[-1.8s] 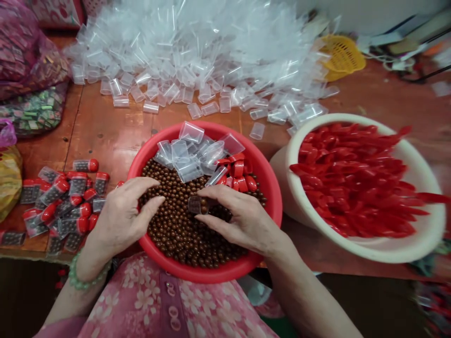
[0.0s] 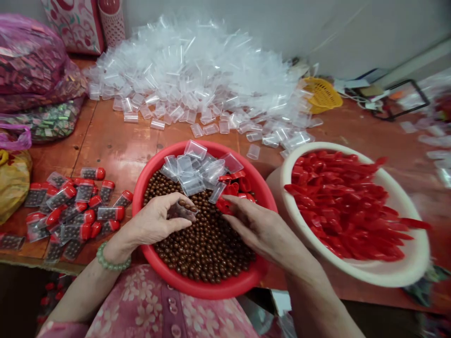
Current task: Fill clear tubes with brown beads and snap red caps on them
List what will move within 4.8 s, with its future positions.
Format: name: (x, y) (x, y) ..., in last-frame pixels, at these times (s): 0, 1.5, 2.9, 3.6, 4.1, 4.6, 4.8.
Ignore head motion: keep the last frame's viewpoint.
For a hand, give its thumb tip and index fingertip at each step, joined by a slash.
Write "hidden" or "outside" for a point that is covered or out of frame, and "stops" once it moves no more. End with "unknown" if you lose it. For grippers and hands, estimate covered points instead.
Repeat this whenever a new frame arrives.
clear plastic tube: (183, 211) (172, 203) (172, 202) (170, 200) (168, 202) stops
red cap: (223, 204) (189, 317) (188, 192) (183, 188) (182, 189) (178, 192) (177, 191)
left hand: (192, 224)/(195, 212) (181, 214)/(189, 191) (183, 210)/(196, 195) (186, 208)/(195, 195) (185, 208)/(198, 194) (183, 206)/(193, 200) (183, 205)/(193, 197)
right hand: (225, 214)/(217, 200) (195, 324)/(173, 324) (190, 196)/(182, 186) (188, 190)/(182, 179) (184, 193)/(182, 184) (171, 214)/(174, 187) (165, 215)/(170, 181)

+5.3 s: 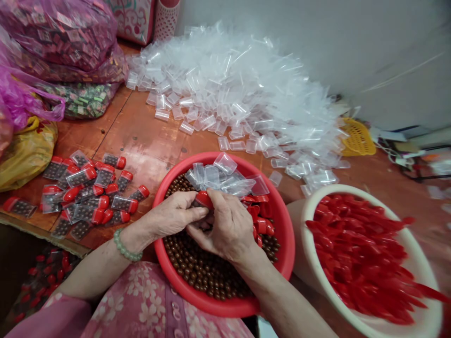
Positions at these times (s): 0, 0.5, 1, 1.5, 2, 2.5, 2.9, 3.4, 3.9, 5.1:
clear plastic tube: (199, 210) (199, 211) (206, 217) (166, 200) (135, 187) (110, 177) stops
red cap: (204, 199) (206, 197) (208, 202) (172, 190) (145, 181) (125, 175) stops
clear plastic tube: hidden hidden hidden hidden hidden (210, 197) (210, 203) (220, 209) (204, 215) (207, 238)
left hand: (216, 215)/(214, 213) (200, 180)/(219, 207) (201, 191)/(220, 196) unknown
right hand: (188, 217)/(203, 187) (187, 216)/(201, 187) (191, 220)/(205, 188) (208, 215)/(240, 180) (238, 194)/(234, 191) (214, 204)/(212, 204) (216, 206)/(210, 206) (214, 220)/(209, 204) (203, 210)/(210, 217) (197, 231)/(201, 237)

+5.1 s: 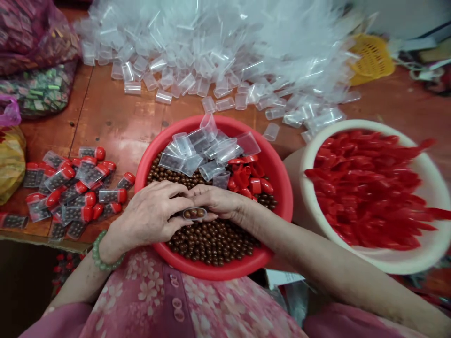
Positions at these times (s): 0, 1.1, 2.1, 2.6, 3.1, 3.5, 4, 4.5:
clear plastic tube: (194, 214) (190, 193) (192, 191) (187, 186) (184, 183) (176, 180) (175, 182) (191, 186)
red cap: hidden hidden (236, 184) (241, 186) (230, 187) (225, 188) (232, 181) (240, 172)
red cap: hidden hidden hidden (211, 192) (206, 192) (199, 192) (217, 195) (236, 197)
left hand: (190, 219)/(199, 204) (201, 204)/(198, 191) (210, 207)/(205, 186) (215, 203)/(201, 182) (209, 198)/(195, 179) (201, 193)/(188, 175) (202, 195)/(188, 177) (209, 199)/(207, 191)
right hand: (183, 209)/(190, 214) (222, 186)/(213, 156) (244, 176)/(248, 170) (239, 186)/(247, 175) (230, 192)/(237, 185) (222, 196)/(218, 180) (198, 206)/(187, 192) (237, 179)/(252, 163)

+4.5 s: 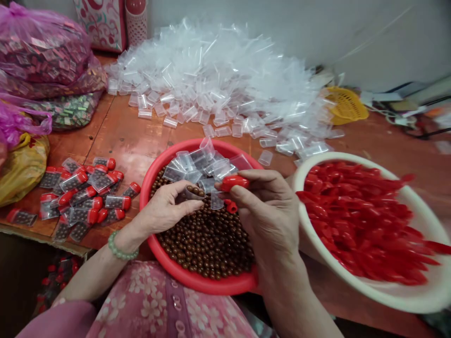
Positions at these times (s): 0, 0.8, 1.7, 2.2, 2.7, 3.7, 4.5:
clear plastic tube: (192, 194) (192, 197) (189, 196) (186, 197) (186, 200) (183, 206) hidden
red cap: (233, 183) (203, 187) (201, 186) (194, 187) (190, 188) (190, 191) (175, 198)
left hand: (208, 206)/(206, 200) (204, 206)/(212, 196) (202, 205)/(210, 193) (200, 204)/(203, 197) (200, 203)/(205, 195) (185, 175)/(199, 201) (163, 184)/(167, 205)
right hand: (231, 188)/(243, 176) (204, 191)/(209, 183) (198, 191)/(205, 184) (177, 212)/(190, 184) (173, 211)/(180, 178) (177, 212)/(181, 181) (180, 214)/(182, 193)

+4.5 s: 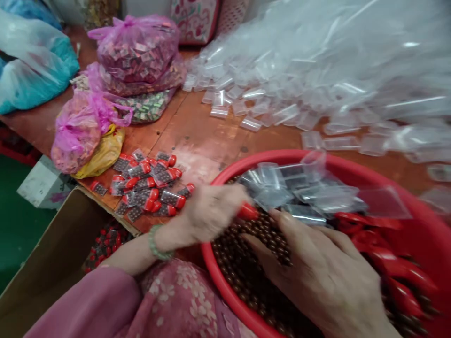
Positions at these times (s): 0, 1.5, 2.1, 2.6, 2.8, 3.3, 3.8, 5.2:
red cap: (247, 210) (175, 167) stops
clear plastic tube: hidden (256, 198) (257, 215) (257, 229) (257, 235) (287, 233) (282, 211) (299, 211)
clear plastic tube: hidden (249, 232) hidden hidden hidden hidden hidden (266, 249)
left hand: (243, 192)/(240, 217) (245, 189)/(252, 192) (246, 198)/(240, 202) (255, 227)/(250, 233) (245, 231)/(255, 235) (275, 251)/(292, 236) (280, 232)/(290, 216) (320, 236)/(317, 220)
right hand: (252, 232)/(280, 212) (271, 248)/(236, 220) (281, 256)/(259, 229) (292, 266)/(281, 268) (309, 277)/(286, 267) (318, 283)/(294, 273) (260, 250)/(246, 249) (268, 261)/(260, 243)

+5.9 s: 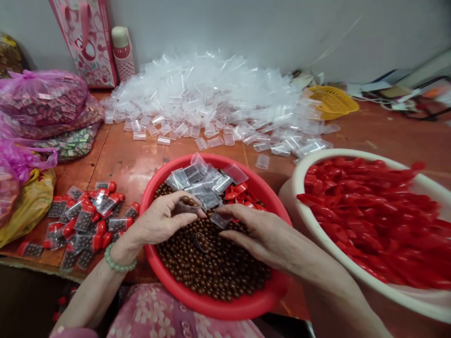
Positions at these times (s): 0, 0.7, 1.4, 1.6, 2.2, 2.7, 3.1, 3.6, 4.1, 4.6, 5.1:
clear plastic tube: (187, 207) (186, 197) (189, 201) (187, 204) (184, 205) (182, 207) (182, 208) (185, 206) (178, 202) stops
red cap: hidden hidden hidden (250, 201) (195, 198) (188, 200) (184, 199) (192, 194) (183, 195) (172, 192) (175, 194)
left hand: (199, 215)/(200, 207) (203, 212)/(200, 202) (205, 213)/(202, 202) (203, 214)/(201, 204) (201, 216)/(197, 210) (199, 215)/(196, 210) (199, 218)/(201, 210) (198, 215)/(196, 212) (195, 207)/(192, 201) (193, 209)/(196, 202) (194, 211)/(196, 204)
right hand: (223, 228)/(212, 215) (238, 200)/(232, 193) (250, 208)/(243, 203) (255, 204)/(246, 191) (204, 198)/(196, 198) (196, 197)/(190, 200) (192, 198)/(188, 202) (197, 194)/(196, 194) (190, 199)/(183, 192) (183, 199)/(176, 194) (184, 199)/(179, 199)

